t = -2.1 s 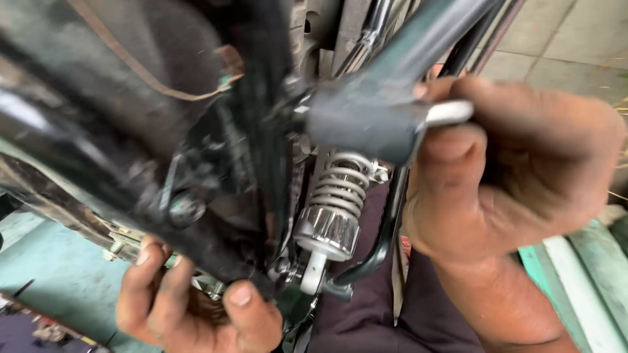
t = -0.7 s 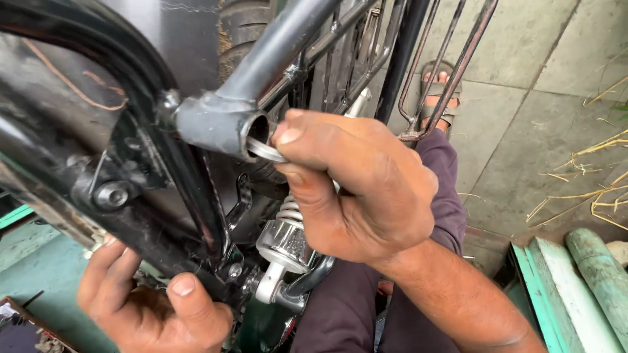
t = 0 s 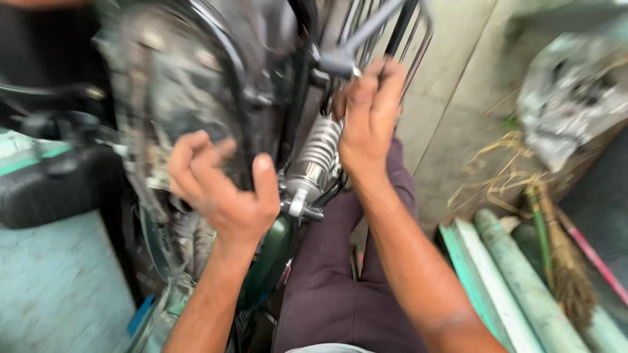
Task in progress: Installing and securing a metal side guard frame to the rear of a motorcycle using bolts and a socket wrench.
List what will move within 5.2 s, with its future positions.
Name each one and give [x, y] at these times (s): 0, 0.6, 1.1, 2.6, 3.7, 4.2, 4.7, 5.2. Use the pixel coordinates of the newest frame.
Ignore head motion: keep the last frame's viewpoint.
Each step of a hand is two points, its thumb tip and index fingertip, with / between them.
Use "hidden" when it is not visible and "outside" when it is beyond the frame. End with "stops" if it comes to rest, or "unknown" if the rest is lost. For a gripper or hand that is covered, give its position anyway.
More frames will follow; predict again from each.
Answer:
small silver wrench: [357, 73] hidden hidden [351, 49] hidden hidden hidden [350, 54]
left hand: [262, 155]/[221, 141] [241, 75]/[138, 19] [246, 66]/[155, 13] [245, 70]/[152, 22] [254, 81]/[168, 41] [255, 72]/[163, 30] [248, 70]/[155, 30] [245, 64]/[154, 23]
right hand: [365, 78]/[363, 76] [357, 37]/[339, 54] [350, 44]/[346, 57] [373, 50]/[357, 70] [344, 53]/[350, 47] [352, 59]/[349, 34] [353, 55]/[354, 25] [344, 66]/[336, 57]

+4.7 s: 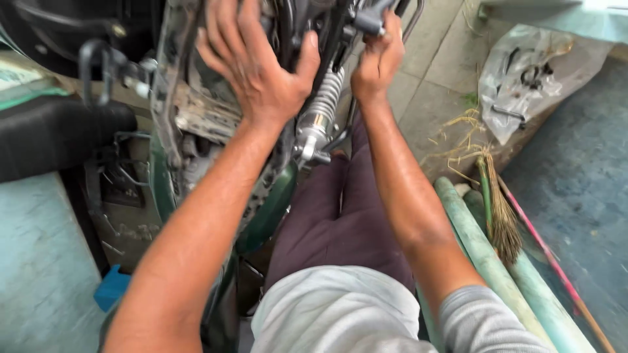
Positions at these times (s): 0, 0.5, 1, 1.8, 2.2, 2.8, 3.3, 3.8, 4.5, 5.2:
small silver wrench: hidden [378, 32] hidden hidden [381, 47] [351, 47] [354, 41] hidden hidden hidden
left hand: [308, 37]/outside [305, 32]/outside [303, 27]/outside [310, 39]/outside [310, 45]/[244, 7] [306, 39]/[244, 3] [308, 43]/[249, 5] [308, 42]/[252, 6] [302, 24]/outside [302, 26]/outside
right hand: [381, 33]/[378, 8] [378, 41]/[362, 33] [381, 32]/[356, 26] [392, 32]/[375, 44] [405, 48]/[385, 51] [360, 52]/[349, 47] [360, 44]/[354, 44] [355, 36]/[354, 34] [359, 38]/[345, 47] [366, 21]/[345, 39]

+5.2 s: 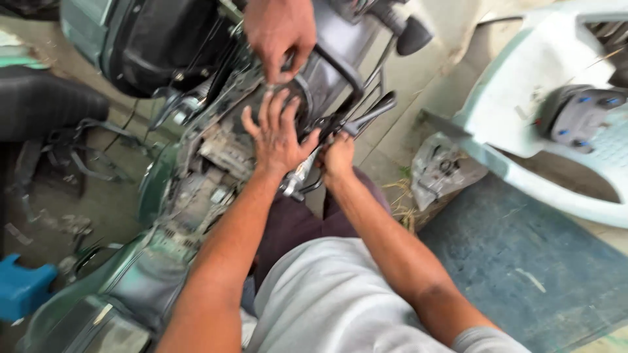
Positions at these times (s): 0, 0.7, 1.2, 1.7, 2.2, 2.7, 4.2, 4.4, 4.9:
left hand: [312, 130]/[289, 98] [311, 133]/[287, 107] [311, 134]/[285, 109] [307, 135]/[283, 106] [308, 134]/[284, 106] [307, 132]/[284, 103] [310, 139]/[287, 111] [312, 142]/[287, 115] [276, 127]/[237, 118]
right hand: [345, 129]/[332, 135] [338, 139]/[335, 138] [335, 139]/[332, 136] [335, 136]/[335, 128] [340, 133]/[322, 134] [340, 135]/[327, 129] [338, 128]/[329, 142] [336, 127]/[332, 145] [384, 165]/[389, 162]

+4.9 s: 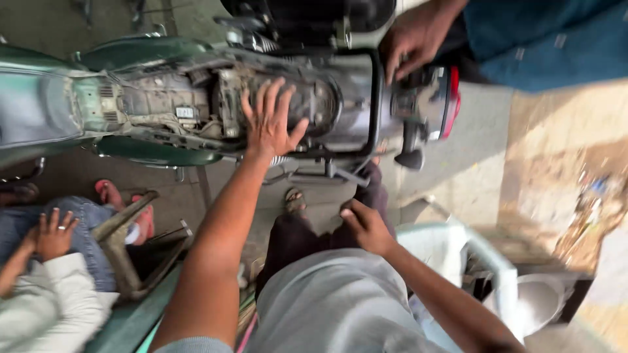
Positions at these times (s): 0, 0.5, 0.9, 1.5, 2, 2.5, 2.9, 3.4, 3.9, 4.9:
small silver wrench: hidden [302, 55] [303, 58] [299, 58] [290, 117] [281, 173] hidden hidden hidden hidden
left hand: [305, 121]/[289, 89] [258, 112]/[236, 99] [252, 120]/[238, 110] [329, 184]/[317, 175] [311, 187]/[312, 186] [298, 163]/[305, 159] [303, 148]/[308, 163] [296, 154]/[304, 155] [292, 164]/[306, 167] [246, 161]/[257, 162]
right hand: [342, 212]/[344, 215] [303, 42]/[317, 45] [296, 44]/[308, 45] [297, 50]/[308, 52] [306, 146]/[317, 148] [288, 182]/[296, 178] [299, 169]/[298, 165] [296, 163]/[310, 168] [303, 172]/[310, 165] [242, 179]/[256, 177]

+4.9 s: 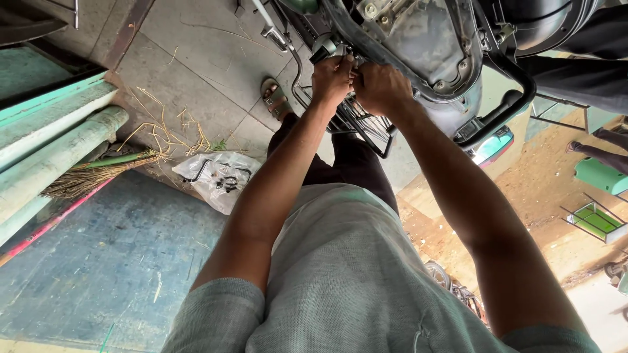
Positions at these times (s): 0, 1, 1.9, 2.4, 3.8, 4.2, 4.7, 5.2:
left hand: [352, 56]/[357, 66] [352, 61]/[358, 69] [355, 58]/[356, 66] [346, 86]/[348, 98] [537, 128]/[523, 116] [508, 123]/[508, 93] [504, 128]/[497, 94] [532, 124]/[519, 107]
right hand: [356, 75]/[361, 84] [354, 79]/[365, 89] [357, 80]/[360, 82] [356, 109]/[360, 98] [500, 18]/[498, 37] [494, 42]/[504, 39] [491, 35]/[502, 34] outside

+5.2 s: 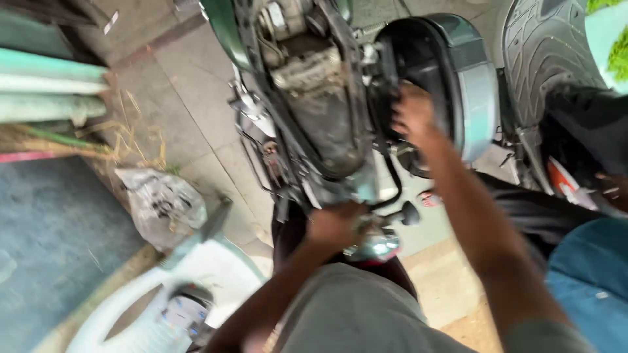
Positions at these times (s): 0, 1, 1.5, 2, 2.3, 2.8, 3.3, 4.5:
small silver wrench: hidden [367, 214] [368, 214] [372, 214] [369, 210] [366, 210] [366, 208] [447, 192]
left hand: [374, 222]/[367, 202] [375, 209]/[367, 209] [375, 210]/[366, 212] [376, 211]/[364, 214] [377, 207]/[362, 211] [371, 208]/[359, 210] [370, 204]/[359, 207] [418, 229]/[413, 223]
right hand: [404, 87]/[394, 94] [370, 72]/[368, 68] [374, 70]/[372, 70] [376, 67]/[375, 69] [378, 62]/[377, 67] [370, 71]/[375, 66] [371, 72]/[385, 64] [445, 168]/[437, 170]

